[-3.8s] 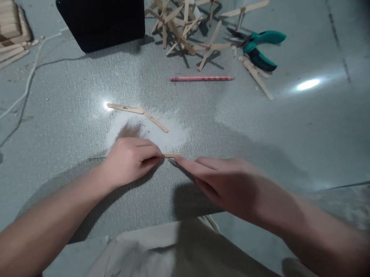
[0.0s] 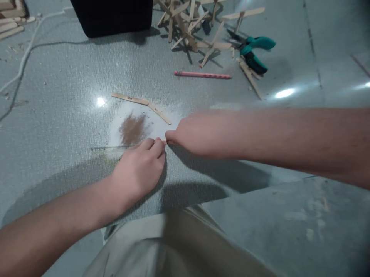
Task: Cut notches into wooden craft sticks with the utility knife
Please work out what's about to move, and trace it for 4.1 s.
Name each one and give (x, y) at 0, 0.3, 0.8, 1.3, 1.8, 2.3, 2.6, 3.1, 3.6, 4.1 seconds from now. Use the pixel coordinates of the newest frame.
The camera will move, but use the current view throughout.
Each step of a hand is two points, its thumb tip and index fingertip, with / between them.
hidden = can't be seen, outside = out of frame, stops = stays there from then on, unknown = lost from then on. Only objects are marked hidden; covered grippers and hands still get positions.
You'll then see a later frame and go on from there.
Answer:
yellow utility knife: (199, 126) (209, 119) (232, 103) (237, 105) (243, 106) (219, 87) hidden hidden hidden (212, 80)
right hand: (190, 140)/(183, 143) (190, 142)/(185, 147) (184, 139)/(190, 144) (185, 143)/(187, 148) (185, 138)/(188, 144) (183, 133)/(184, 137) (176, 140)/(184, 139) (173, 142)/(182, 143) (187, 139)/(187, 146) (180, 132)/(180, 136)

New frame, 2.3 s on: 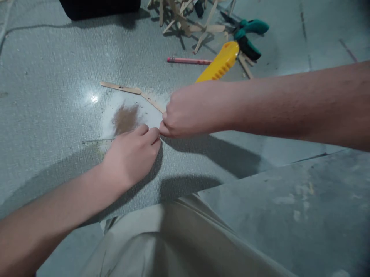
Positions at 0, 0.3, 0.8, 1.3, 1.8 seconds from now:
yellow utility knife: (212, 72) hidden hidden hidden (204, 65)
right hand: (177, 123)/(178, 127) (170, 130)/(178, 130) (168, 132)/(177, 134) (181, 129)/(182, 136) (174, 122)/(174, 127)

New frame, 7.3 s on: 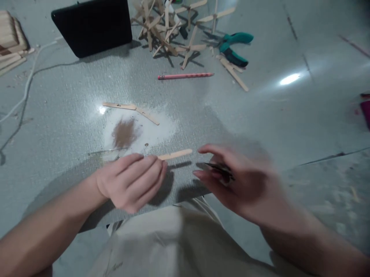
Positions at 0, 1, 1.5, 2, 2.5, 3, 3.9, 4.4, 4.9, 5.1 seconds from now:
wooden craft stick: (168, 156) (180, 173) (176, 169) (179, 175) (176, 176) (175, 175) (165, 151) stops
yellow utility knife: (223, 172) (225, 185) (215, 176) (218, 177) (222, 174) (218, 171) (181, 163) (235, 147) (237, 151) (241, 151)
right hand: (195, 169)/(196, 158) (194, 175)/(190, 181) (187, 173)/(186, 177) (190, 174)/(190, 183) (191, 172)/(189, 180) (189, 170)/(186, 177) (191, 159)/(192, 167) (184, 154)/(186, 160) (188, 155)/(186, 164) (190, 156)/(186, 165)

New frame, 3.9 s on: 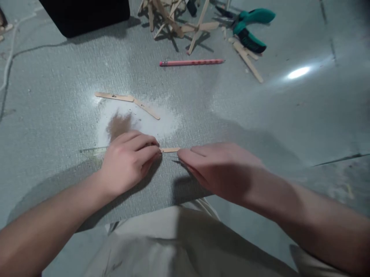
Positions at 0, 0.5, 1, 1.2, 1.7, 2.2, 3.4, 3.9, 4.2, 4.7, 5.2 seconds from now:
yellow utility knife: (182, 163) (245, 148) (250, 153) (256, 154) (258, 154) (256, 154) (172, 152) stops
left hand: (158, 153)/(157, 154) (156, 150)/(154, 157) (153, 151)/(151, 159) (152, 150)/(149, 159) (152, 150)/(149, 156) (161, 157)/(158, 155) (170, 161)/(173, 134) (169, 162)/(175, 134) (169, 162)/(174, 133) (169, 162)/(177, 136) (169, 162)/(176, 136)
right hand: (193, 159)/(194, 168) (185, 153)/(187, 159) (190, 155)/(188, 165) (192, 156)/(188, 166) (189, 155)/(186, 164) (188, 158)/(186, 166) (187, 156)/(188, 164) (184, 157)/(185, 162) stops

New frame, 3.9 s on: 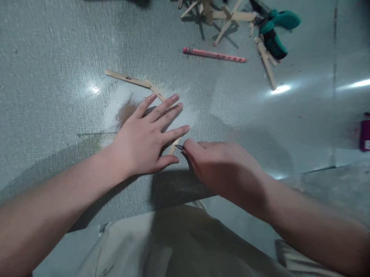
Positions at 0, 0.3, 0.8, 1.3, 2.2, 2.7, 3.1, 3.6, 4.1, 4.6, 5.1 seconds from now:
yellow utility knife: (182, 148) (181, 148) (182, 149) (182, 148) (181, 149) (181, 147) (268, 183) (262, 185) (185, 150) (184, 148) (181, 148)
right hand: (196, 154)/(195, 160) (194, 154)/(195, 160) (199, 154)/(196, 161) (196, 155)/(194, 158) (200, 155)/(196, 161) (200, 158)/(194, 156) (199, 160)/(193, 160) (199, 161)/(193, 162) (191, 157)/(196, 160) (192, 153)/(193, 159) (191, 152)/(189, 153)

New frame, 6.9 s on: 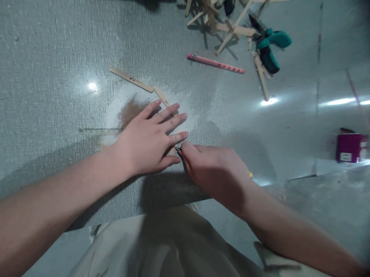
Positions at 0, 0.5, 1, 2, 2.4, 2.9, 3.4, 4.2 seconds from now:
wooden craft stick: (172, 149) (172, 150) (172, 148) (175, 145) (185, 139) (192, 144) (195, 149) (196, 157)
yellow utility knife: (180, 152) (180, 151) (270, 181) (213, 111) (232, 117) stops
left hand: (180, 158)/(184, 135) (180, 159)/(184, 136) (180, 158)/(184, 136) (170, 136)/(173, 139) (178, 138)/(180, 141) (186, 145)/(193, 151) (188, 157)/(194, 157) (192, 182)/(176, 179)
right hand: (189, 155)/(187, 156) (191, 154)/(188, 156) (204, 161)/(190, 160) (212, 130)/(206, 119) (194, 143)/(184, 146) (196, 146)/(190, 150) (200, 148)/(196, 155) (204, 158)/(205, 162)

